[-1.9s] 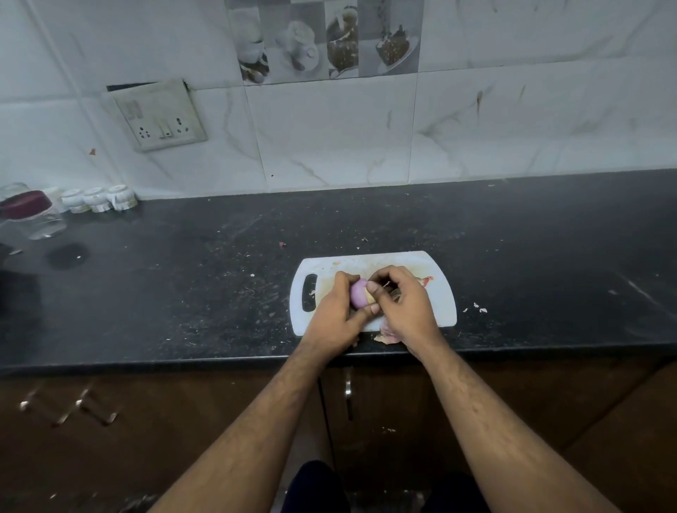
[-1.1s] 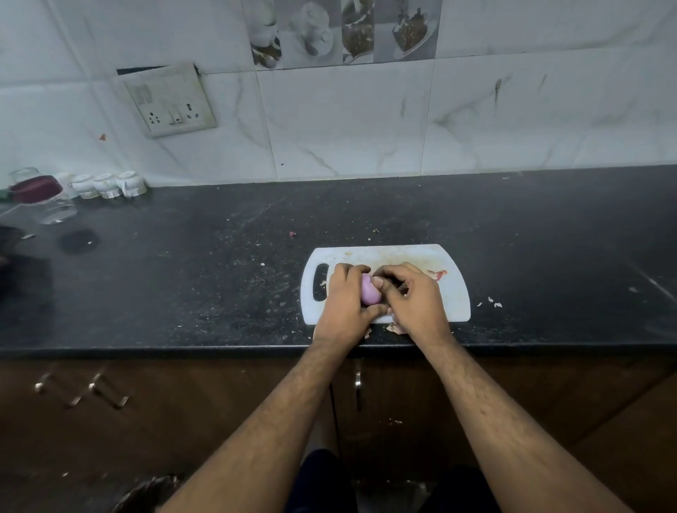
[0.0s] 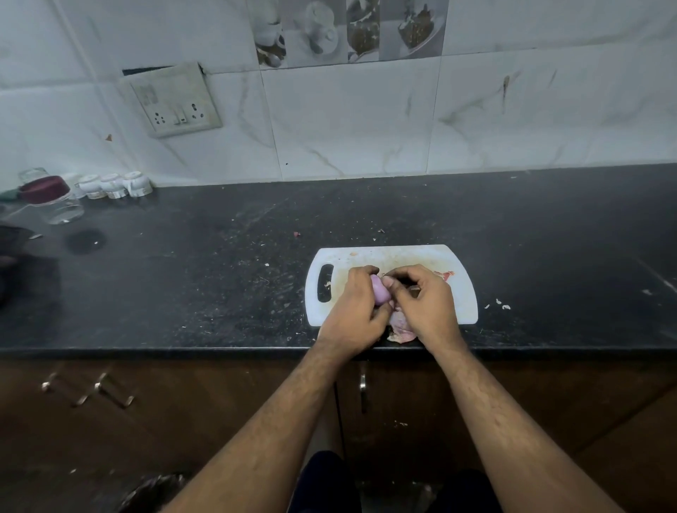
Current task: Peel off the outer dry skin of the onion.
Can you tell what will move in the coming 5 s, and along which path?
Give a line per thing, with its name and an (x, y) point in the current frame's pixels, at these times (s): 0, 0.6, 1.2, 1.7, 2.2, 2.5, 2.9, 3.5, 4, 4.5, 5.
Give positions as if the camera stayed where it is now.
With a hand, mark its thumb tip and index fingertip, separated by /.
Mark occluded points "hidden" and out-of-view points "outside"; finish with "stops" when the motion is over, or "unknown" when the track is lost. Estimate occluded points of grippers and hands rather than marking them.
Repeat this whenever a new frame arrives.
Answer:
right hand: (387, 279)/(386, 276) (388, 281)/(382, 280) (398, 276)/(392, 275) (385, 279)/(385, 276) (388, 283)/(384, 284) (388, 283)/(383, 283) (389, 282)/(382, 282) (397, 276)/(389, 265) (387, 281)/(382, 276) (399, 272)/(394, 271) (386, 286)/(384, 277)

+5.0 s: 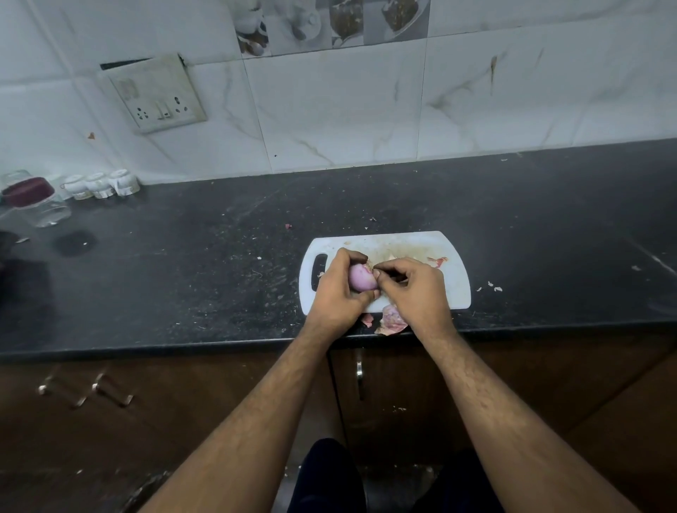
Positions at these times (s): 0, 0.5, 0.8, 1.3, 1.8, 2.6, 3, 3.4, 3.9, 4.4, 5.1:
large piece of onion skin: (392, 320) (392, 320) (392, 320) (392, 320) (392, 320) (393, 337) (391, 335) (402, 346) (401, 345) (407, 258) (408, 258)
right hand: (378, 273)/(376, 264) (381, 277)/(379, 271) (393, 265)/(386, 262) (384, 267)/(385, 271) (376, 269)/(376, 262) (379, 272)/(378, 270) (389, 267)/(389, 265) (378, 256)/(378, 263) (395, 263)/(389, 273) (453, 206)/(439, 205) (379, 270)/(378, 258)

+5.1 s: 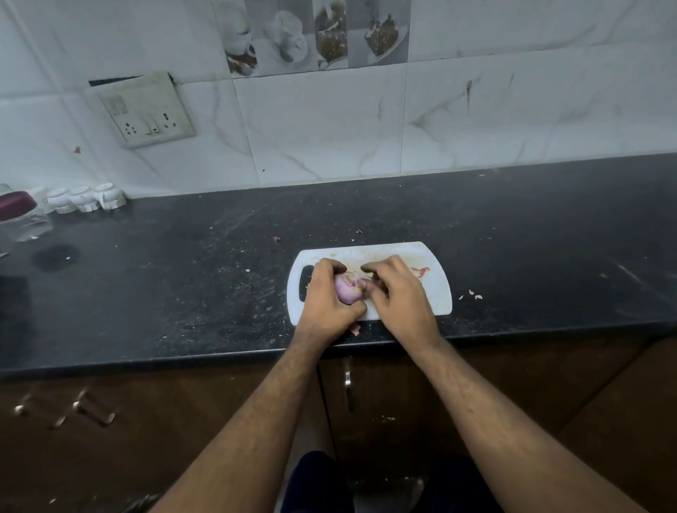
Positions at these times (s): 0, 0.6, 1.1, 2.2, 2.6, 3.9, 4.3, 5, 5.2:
left hand: (356, 303)/(341, 274) (361, 304)/(349, 276) (373, 302)/(351, 277) (368, 301)/(354, 276) (366, 299)/(354, 274) (369, 302)/(354, 270) (355, 302)/(350, 277) stops
right hand: (365, 280)/(364, 269) (370, 284)/(368, 280) (370, 286)/(367, 281) (377, 278)/(377, 278) (362, 282)/(365, 277) (370, 280)/(365, 278) (370, 278)/(363, 275) stops

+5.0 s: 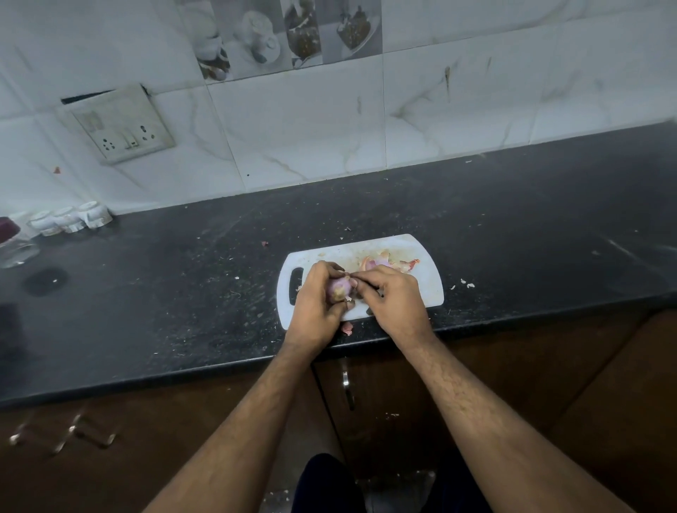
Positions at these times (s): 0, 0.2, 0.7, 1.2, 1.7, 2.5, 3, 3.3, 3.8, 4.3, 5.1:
left hand: (343, 303)/(338, 280) (346, 304)/(338, 281) (350, 307)/(337, 281) (351, 299)/(341, 268) (356, 301)/(331, 277) (360, 296)/(334, 262) (355, 299)/(348, 266) (364, 302)/(346, 273) (361, 305)/(336, 278) (362, 302)/(340, 279) (365, 300)/(339, 283)
right hand: (356, 282)/(350, 271) (354, 281)/(349, 271) (355, 283)/(355, 280) (371, 275)/(358, 261) (363, 271)/(364, 273) (367, 273)/(360, 267) (356, 268)/(361, 273) (359, 275)/(355, 270) (353, 282)/(353, 278) (362, 284)/(356, 284) (352, 285)/(355, 284)

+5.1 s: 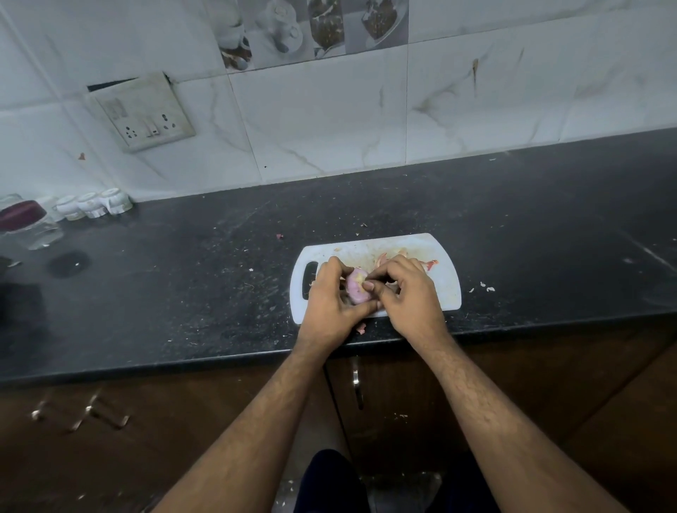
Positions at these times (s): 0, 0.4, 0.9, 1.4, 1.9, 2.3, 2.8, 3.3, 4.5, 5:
left hand: (379, 299)/(354, 281) (378, 293)/(351, 283) (373, 304)/(353, 285) (376, 293)/(363, 276) (376, 296)/(359, 282) (374, 297)/(354, 285) (379, 294)/(359, 258) (381, 293)/(365, 264) (381, 297)/(356, 256) (383, 297)/(364, 264)
right hand: (367, 283)/(370, 282) (368, 280)/(368, 284) (391, 262)/(386, 261) (366, 280)/(367, 276) (374, 273)/(373, 274) (390, 266)/(387, 266) (373, 271)/(377, 274) (375, 272)/(372, 279) (380, 268)/(373, 258) (376, 270)/(375, 259)

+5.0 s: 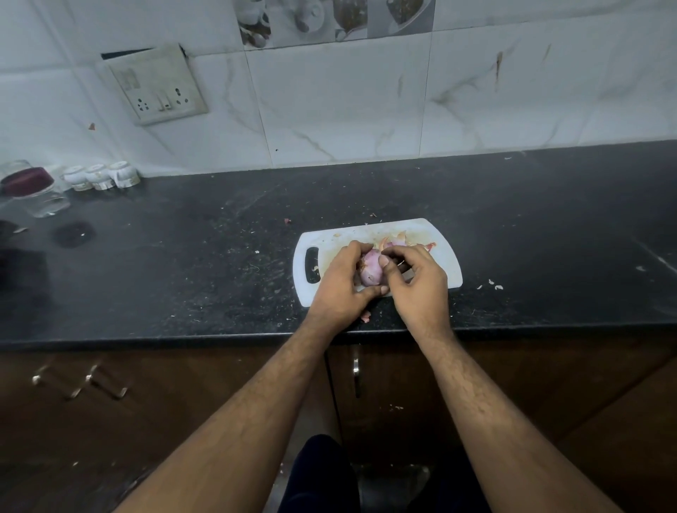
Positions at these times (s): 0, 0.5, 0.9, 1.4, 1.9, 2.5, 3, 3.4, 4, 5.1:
left hand: (389, 287)/(373, 253) (388, 291)/(374, 256) (389, 293)/(374, 259) (388, 285)/(371, 255) (387, 277)/(371, 257) (386, 286)/(369, 257) (385, 280)/(366, 258) (383, 275)/(367, 247) (383, 265)/(370, 242) (368, 263)/(371, 240)
right hand: (385, 259)/(385, 249) (387, 255)/(387, 254) (391, 253)/(387, 251) (399, 251)/(392, 255) (384, 263)/(383, 250) (386, 259)/(386, 256) (389, 259)/(384, 259) (385, 262)/(384, 251) (390, 257)/(388, 242) (384, 264)/(383, 255)

